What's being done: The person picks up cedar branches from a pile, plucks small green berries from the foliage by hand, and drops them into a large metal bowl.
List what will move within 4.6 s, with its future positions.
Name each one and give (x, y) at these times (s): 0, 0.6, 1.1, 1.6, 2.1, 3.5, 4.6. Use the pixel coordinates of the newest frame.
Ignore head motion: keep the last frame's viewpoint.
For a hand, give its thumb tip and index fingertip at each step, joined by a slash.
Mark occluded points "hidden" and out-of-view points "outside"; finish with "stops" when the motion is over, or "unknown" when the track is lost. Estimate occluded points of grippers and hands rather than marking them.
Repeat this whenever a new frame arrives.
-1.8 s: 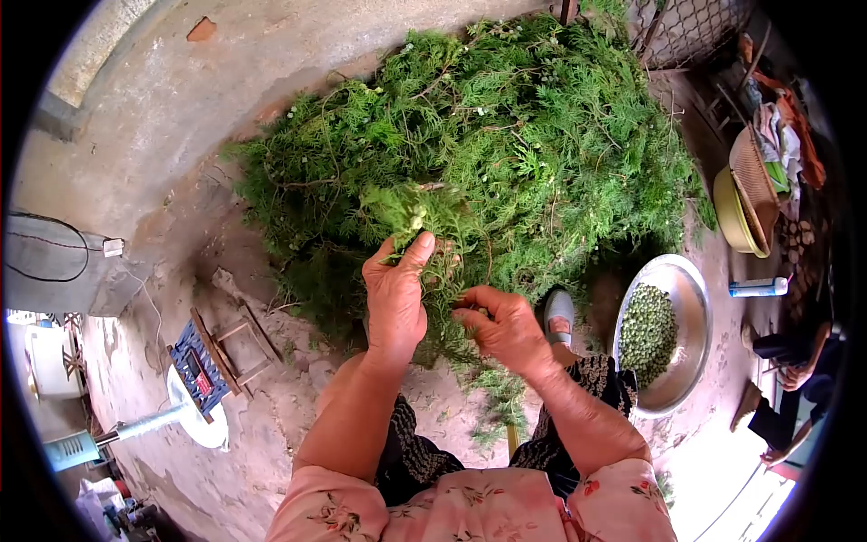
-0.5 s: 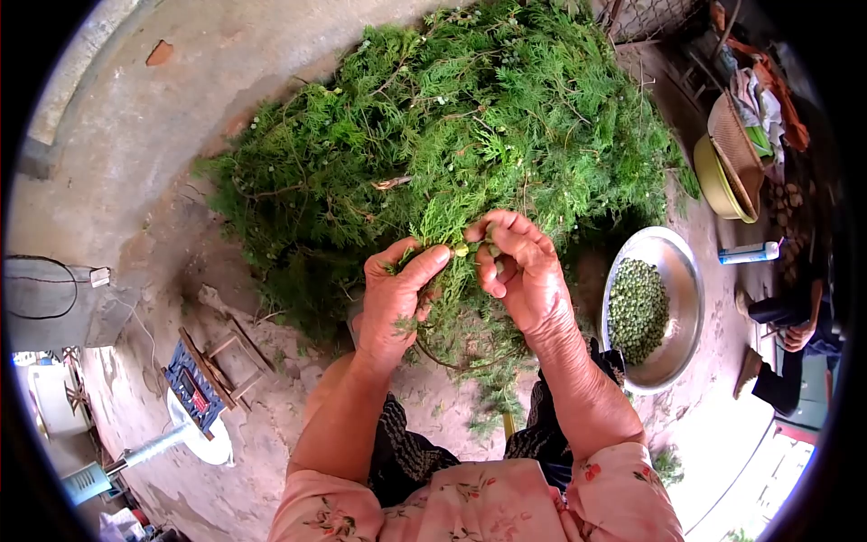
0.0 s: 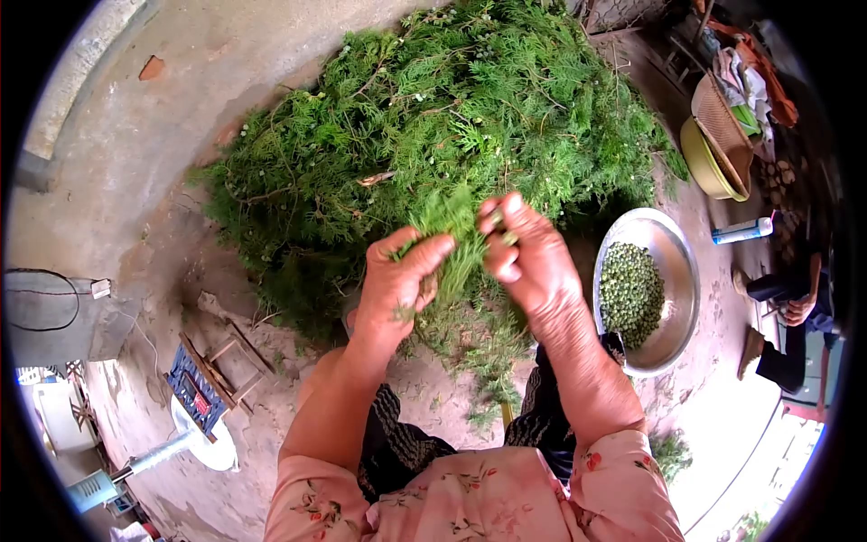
leafy cedar sprig: (444, 244) (450, 341) (513, 434) (491, 443) (511, 453) (533, 473) (526, 469)
small green berries: hidden hidden (553, 365) (517, 426) (554, 441) (550, 467) (577, 463)
left hand: (447, 242)/(445, 242) (438, 332)/(444, 330) (480, 412)/(480, 403) (490, 446)/(486, 441) (526, 463)/(528, 451) (539, 478)/(538, 476) (534, 474)/(538, 463)
right hand: (514, 199)/(491, 214) (708, 327)/(705, 313) (563, 481)/(549, 471) (475, 484)/(486, 481) (545, 455)/(559, 435) (554, 462)/(555, 451) (598, 450)/(582, 453)

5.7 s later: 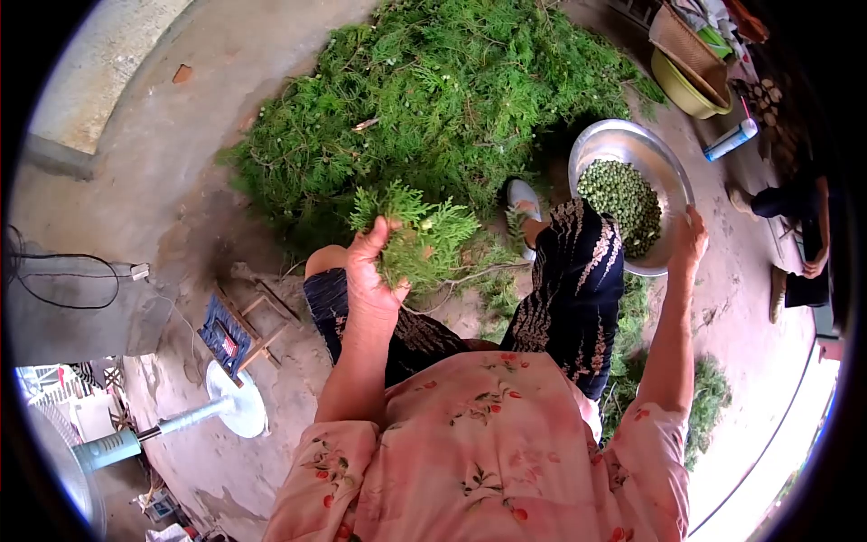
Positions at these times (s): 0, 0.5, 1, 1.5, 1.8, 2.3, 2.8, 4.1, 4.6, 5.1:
leafy cedar sprig: (417, 241) (452, 253) (441, 235) (445, 253) (452, 255) (463, 259) (420, 251) (457, 184) (473, 148) (468, 226)
left hand: (371, 220)/(386, 223) (440, 240)/(446, 233) (456, 247)/(457, 234) (464, 250)/(464, 241) (474, 261)/(476, 247) (476, 265)/(478, 250) (398, 230)/(409, 223) (324, 189)/(349, 174) (483, 257)/(503, 238) (474, 259)/(482, 244)
right hand: (680, 213)/(685, 202) (476, 257)/(478, 230) (472, 257)/(482, 226) (486, 253)/(487, 234) (485, 261)/(490, 237) (493, 272)/(498, 252) (650, 210)/(655, 197) (533, 283)/(535, 272) (510, 257)/(518, 240) (498, 315)/(518, 256)

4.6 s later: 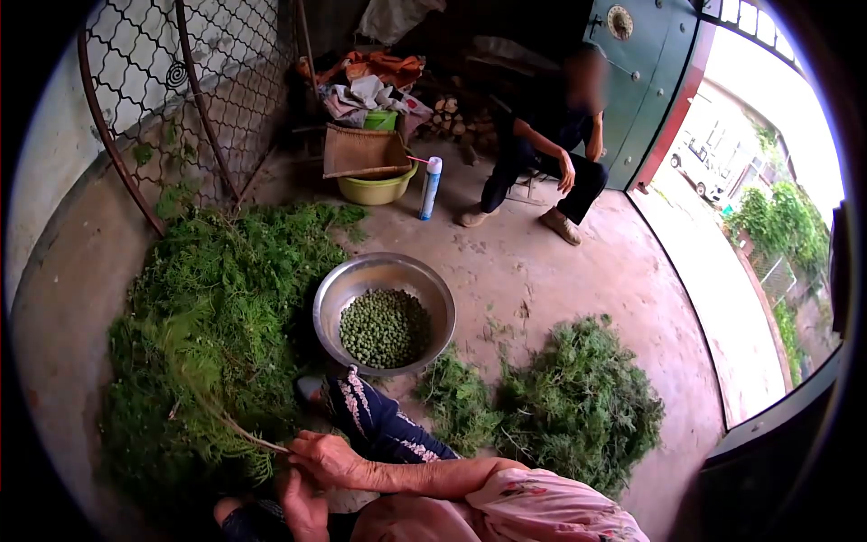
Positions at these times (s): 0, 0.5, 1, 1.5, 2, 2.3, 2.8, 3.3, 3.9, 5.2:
leafy cedar sprig: (224, 413) (265, 455) (291, 364) hidden hidden hidden hidden hidden hidden hidden
left hand: (286, 468)/(291, 446) (290, 470)/(287, 457) (285, 470)/(290, 467) (281, 466)/(282, 460) (372, 409)/(360, 385) (352, 444)/(338, 427) (275, 468)/(269, 457) (258, 433)/(254, 421) (164, 444)/(153, 437) (171, 426)/(175, 419)
right hand: (295, 458)/(291, 445) (328, 491)/(306, 450) (367, 404)/(364, 392) (499, 399)/(509, 392) (361, 446)/(354, 427) (363, 434)/(356, 426) (390, 464)/(390, 463) (276, 465)/(274, 460) (193, 460)/(193, 459) (134, 371)/(145, 380)

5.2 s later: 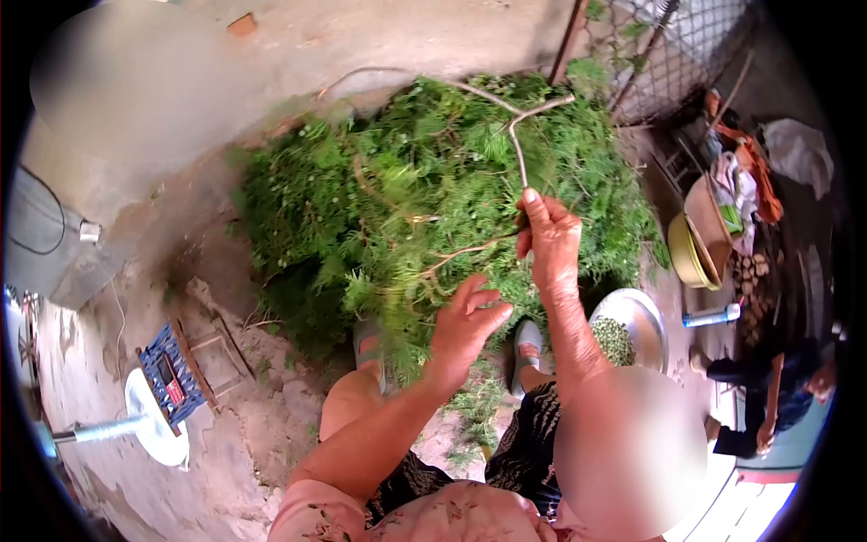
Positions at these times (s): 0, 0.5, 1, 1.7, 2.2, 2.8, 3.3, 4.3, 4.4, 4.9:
forked cedar branch: (467, 224) (523, 266) (554, 291) (533, 297) (541, 296) (540, 286) (553, 304) (562, 310) (561, 309) (567, 315)
left hand: (502, 301)/(489, 281) (526, 282)/(515, 255) (523, 285)/(524, 292) (546, 282)/(536, 263) (533, 280)/(528, 281) (543, 301)/(535, 302) (547, 286)/(540, 289) (570, 291)/(565, 291) (572, 293)/(567, 295) (579, 297)/(576, 301)
right hand: (528, 196)/(517, 214) (532, 289)/(535, 290) (582, 272)/(577, 262) (528, 322)/(528, 316) (557, 301)/(554, 295) (565, 298)/(567, 294) (605, 283)/(609, 275) (590, 278)/(578, 284) (588, 278)/(578, 284) (588, 287)/(580, 289)

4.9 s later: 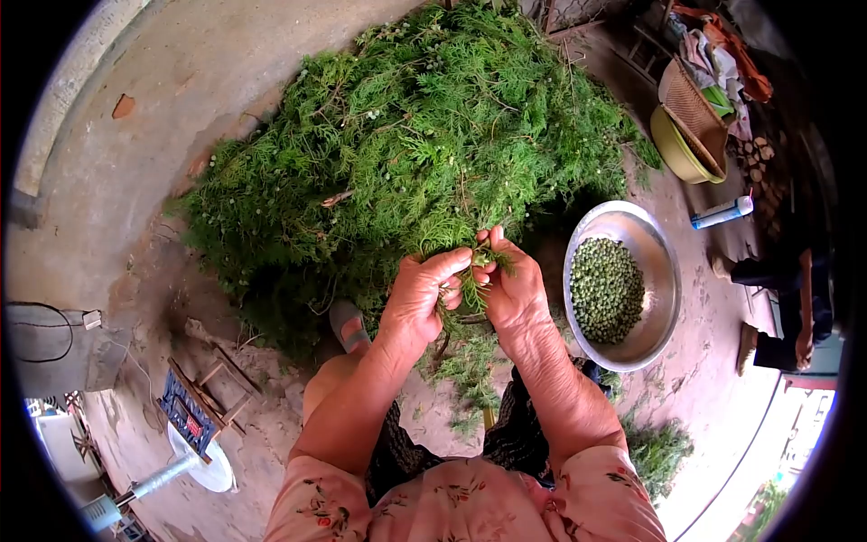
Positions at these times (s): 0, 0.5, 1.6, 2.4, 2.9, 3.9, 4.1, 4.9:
forked cedar branch: (467, 274) (471, 281) (448, 295) (444, 400) (441, 426) (457, 450) (460, 447) (507, 476)
left hand: (468, 250)/(469, 255) (471, 256)/(474, 261) (457, 265)/(454, 262) (439, 390)/(457, 390) (333, 470)/(326, 395) (421, 450)/(432, 438) (437, 445)/(443, 438) (499, 476)/(482, 484)
right hand: (498, 229)/(486, 234) (501, 227)/(487, 237) (477, 257)/(480, 275) (504, 381)/(497, 347) (510, 407)/(506, 406) (492, 406)/(488, 409) (472, 455)/(464, 460) (554, 435)/(541, 427)

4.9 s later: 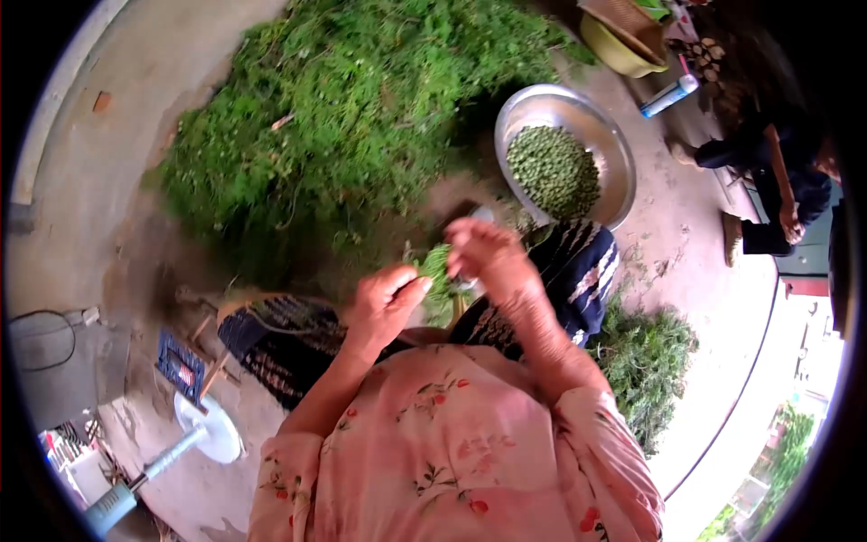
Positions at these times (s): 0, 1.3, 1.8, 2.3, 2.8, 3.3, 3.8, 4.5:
forked cedar branch: (433, 278) (366, 276) (413, 275) (402, 271) (431, 253) hidden hidden hidden
left hand: (425, 279)/(409, 291) (275, 270)/(277, 259) (254, 257)/(272, 249) (283, 201)/(287, 194) (257, 220)/(252, 210) (216, 240)/(215, 232) (197, 226)/(198, 221) (292, 116)/(297, 114)
right hand: (473, 226)/(461, 226) (373, 274)/(376, 283) (410, 275)/(424, 283) (406, 313)/(417, 320) (463, 236)/(470, 245) (700, 338)/(694, 338) (647, 206)/(647, 198) (421, 71)/(422, 63)

